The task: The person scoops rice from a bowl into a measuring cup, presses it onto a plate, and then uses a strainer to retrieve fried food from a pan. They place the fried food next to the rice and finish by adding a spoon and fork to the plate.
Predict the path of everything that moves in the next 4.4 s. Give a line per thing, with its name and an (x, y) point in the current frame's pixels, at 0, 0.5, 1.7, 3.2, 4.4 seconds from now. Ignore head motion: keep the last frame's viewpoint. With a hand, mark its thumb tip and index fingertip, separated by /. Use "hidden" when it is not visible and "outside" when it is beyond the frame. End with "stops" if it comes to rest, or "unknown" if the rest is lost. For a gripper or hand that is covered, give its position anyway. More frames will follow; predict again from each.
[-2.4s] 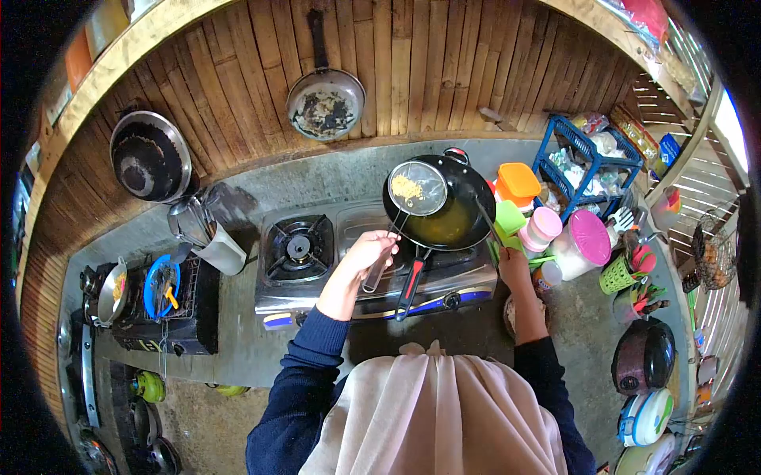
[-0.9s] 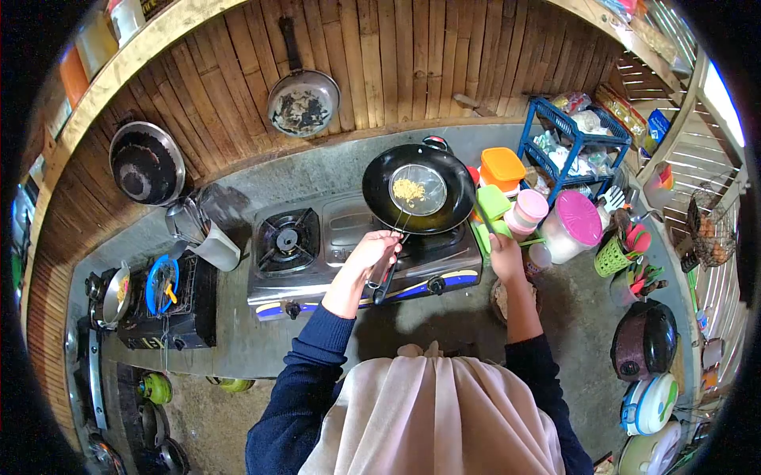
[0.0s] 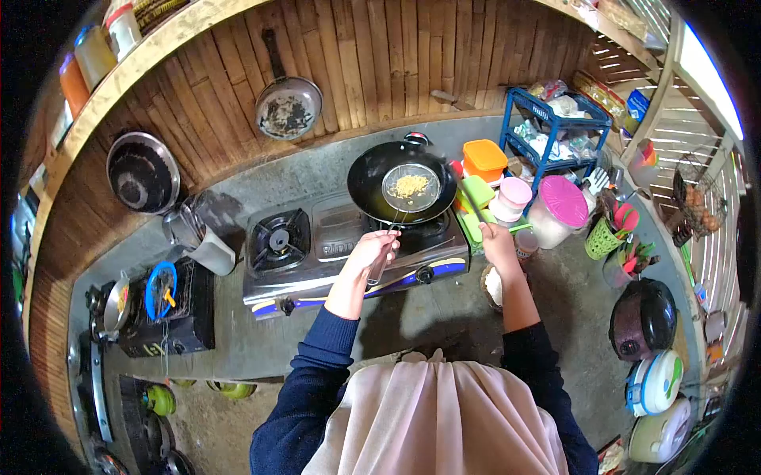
long-handled metal spatula: (466, 195) (468, 208) outside hidden hidden
left hand: (394, 237)/(399, 236) (379, 237)/(385, 237) outside unknown
right hand: (483, 223)/(484, 234) (481, 253)/(471, 254) outside unknown

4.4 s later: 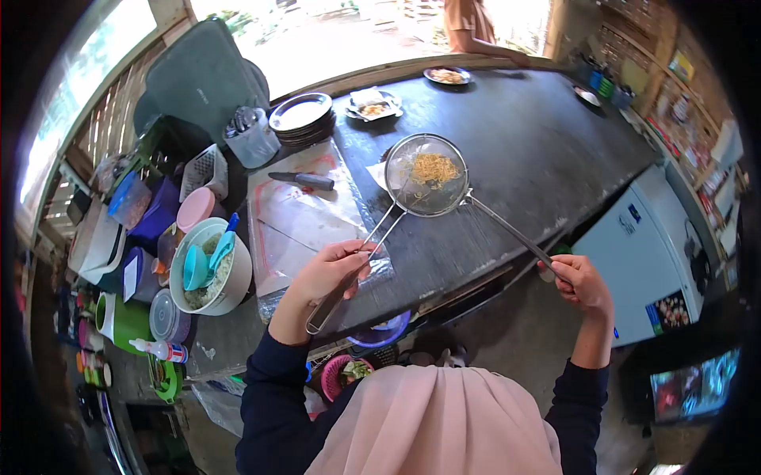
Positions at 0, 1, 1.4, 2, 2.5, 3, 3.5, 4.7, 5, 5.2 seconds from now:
wire mesh strainer: (423, 180) (376, 150) (377, 149) (382, 151) (382, 153) (382, 153) (382, 150) stops
long-handled metal spatula: (499, 222) (439, 147) (434, 162) (443, 163) (443, 164) (444, 161) (444, 171) (451, 176) (451, 177) (452, 187)
left hand: (367, 255)/(379, 253) (353, 208)/(357, 208) (357, 206)/(361, 207) (361, 207)/(364, 206) (358, 207)/(363, 208) (360, 206)/(363, 206) (363, 204)/(364, 203) (368, 202)/(367, 200) (371, 202)/(370, 207) (368, 201)/(367, 200)
right hand: (555, 263)/(543, 268) (493, 173)/(483, 158) (488, 191)/(477, 174) (500, 193)/(490, 176) (501, 191)/(490, 174) (501, 190)/(491, 173) (497, 205)/(488, 188) (497, 211)/(491, 195) (495, 215)/(489, 197) (497, 222)/(489, 203)

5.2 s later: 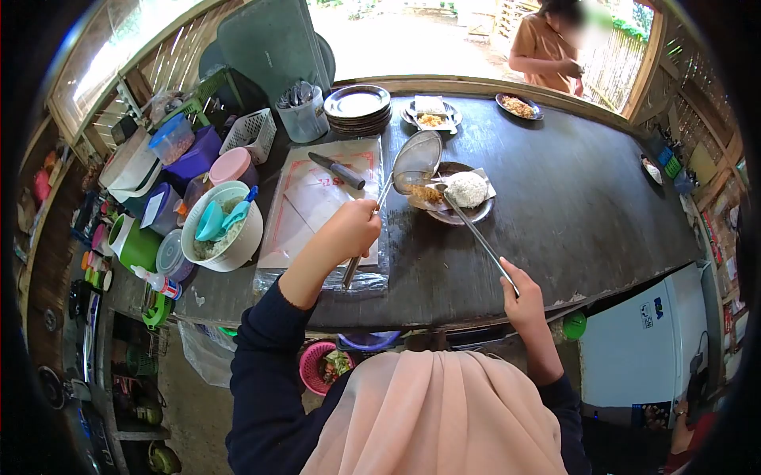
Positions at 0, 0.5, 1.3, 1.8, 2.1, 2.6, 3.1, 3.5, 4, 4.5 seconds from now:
wire mesh strainer: (415, 166) (423, 166) (432, 164) (426, 162) (423, 163) (423, 164) (418, 167) (419, 170) (409, 169) (409, 181)
long-handled metal spatula: (472, 228) (479, 218) (484, 222) (483, 216) (482, 214) (481, 217) (477, 222) (472, 226) (466, 235) (456, 260)
left hand: (378, 217)/(380, 215) (381, 219)/(383, 221) (384, 220)/(388, 210) (377, 216)/(384, 202) (372, 218)/(380, 203) (371, 219)/(381, 204) (367, 221)/(376, 207) (368, 224)/(379, 209) (361, 230)/(367, 216) (362, 241)/(366, 231)
right hand: (505, 279)/(505, 258) (516, 275)/(515, 253) (523, 275)/(522, 256) (514, 278)/(515, 260) (512, 275)/(513, 258) (512, 278)/(514, 260) (508, 283)/(508, 265) (504, 287)/(506, 269) (492, 302)/(496, 284) (480, 324)/(486, 304)

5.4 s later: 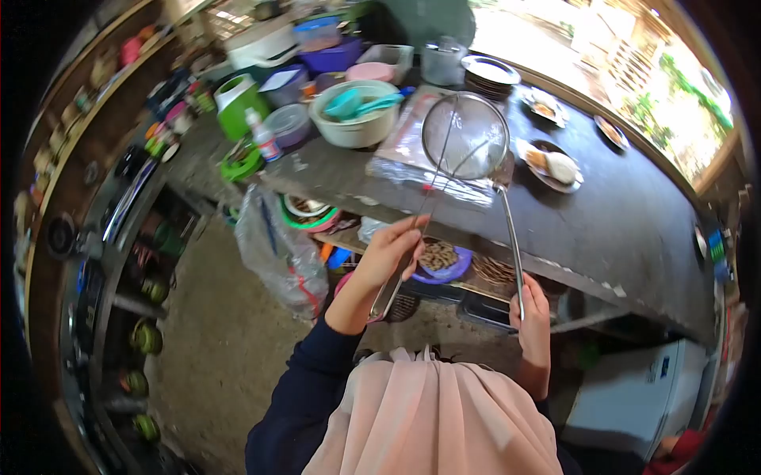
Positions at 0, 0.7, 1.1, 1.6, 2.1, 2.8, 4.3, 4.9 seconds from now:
wire mesh strainer: (463, 142) (155, 306) (147, 274) (136, 216) (118, 197) (118, 161) (149, 134) (172, 145)
long-handled metal spatula: (509, 220) (195, 315) (179, 279) (158, 218) (135, 199) (136, 159) (132, 165) (132, 165)
left hand: (417, 233)/(428, 219) (166, 363)/(170, 353) (152, 316)/(157, 310) (138, 248)/(140, 243) (119, 220)/(121, 218) (117, 176)/(119, 175) (137, 153)/(137, 154) (159, 165)/(160, 166)
right hand: (526, 287)/(520, 274) (204, 330)/(204, 327) (180, 280)/(181, 281) (156, 214)/(157, 215) (132, 195)/(134, 196) (135, 152)/(136, 153) (144, 152)/(147, 150) (158, 166)/(160, 166)

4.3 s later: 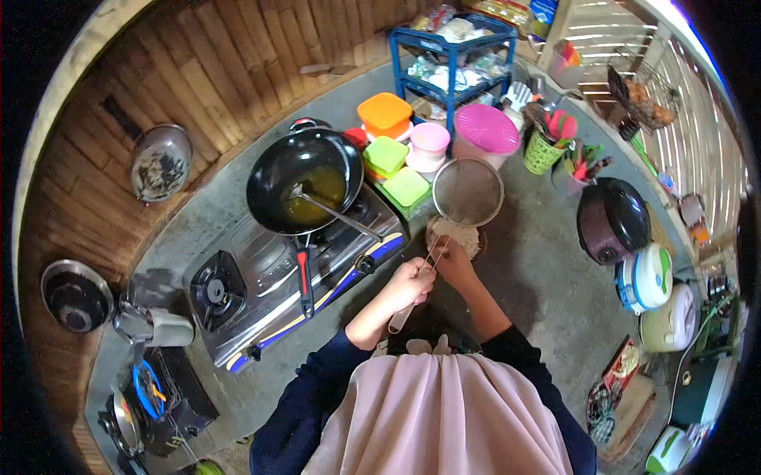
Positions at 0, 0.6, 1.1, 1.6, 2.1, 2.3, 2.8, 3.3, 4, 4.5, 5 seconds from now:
wire mesh strainer: (466, 196) (469, 226) (468, 226) (475, 231) (475, 231) (475, 231) hidden hidden hidden hidden hidden
left hand: (435, 275)/(432, 273) (437, 276)/(434, 272) (433, 274)/(424, 257) (478, 336)/(485, 326) outside outside outside unknown
right hand: (432, 248)/(436, 239) (468, 319)/(468, 314) (475, 326)/(475, 321) (535, 388)/(539, 380) outside outside unknown

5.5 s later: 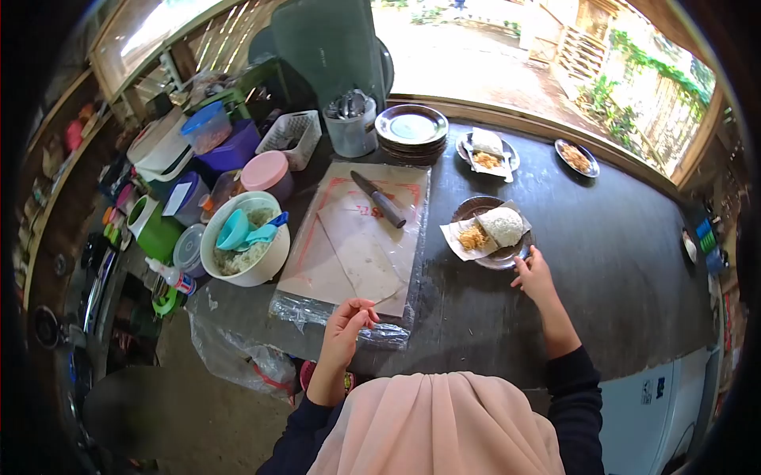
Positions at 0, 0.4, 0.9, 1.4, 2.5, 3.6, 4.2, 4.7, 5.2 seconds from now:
brown paper-lined plate with rice: (490, 232) (477, 233) (482, 242) (467, 212) stops
metal spoon: hidden hidden hidden hidden (357, 103) (362, 92) (344, 103) (343, 103) (329, 83)
left hand: (364, 312)/(372, 304) (373, 304)/(380, 296) (394, 218)/(403, 216) (386, 224)/(393, 221) (380, 223)/(378, 238) (385, 226)/(387, 239) (390, 230)/(391, 243) (393, 233)/(390, 249) (380, 221)/(376, 211)
right hand: (516, 259)/(530, 248) (513, 239)/(514, 219) (520, 244)/(517, 222) (462, 140)/(466, 122) (358, 97)/(361, 99) (364, 66)/(368, 72) (342, 96)/(353, 93) (344, 100)/(349, 99) (331, 74)/(338, 75)

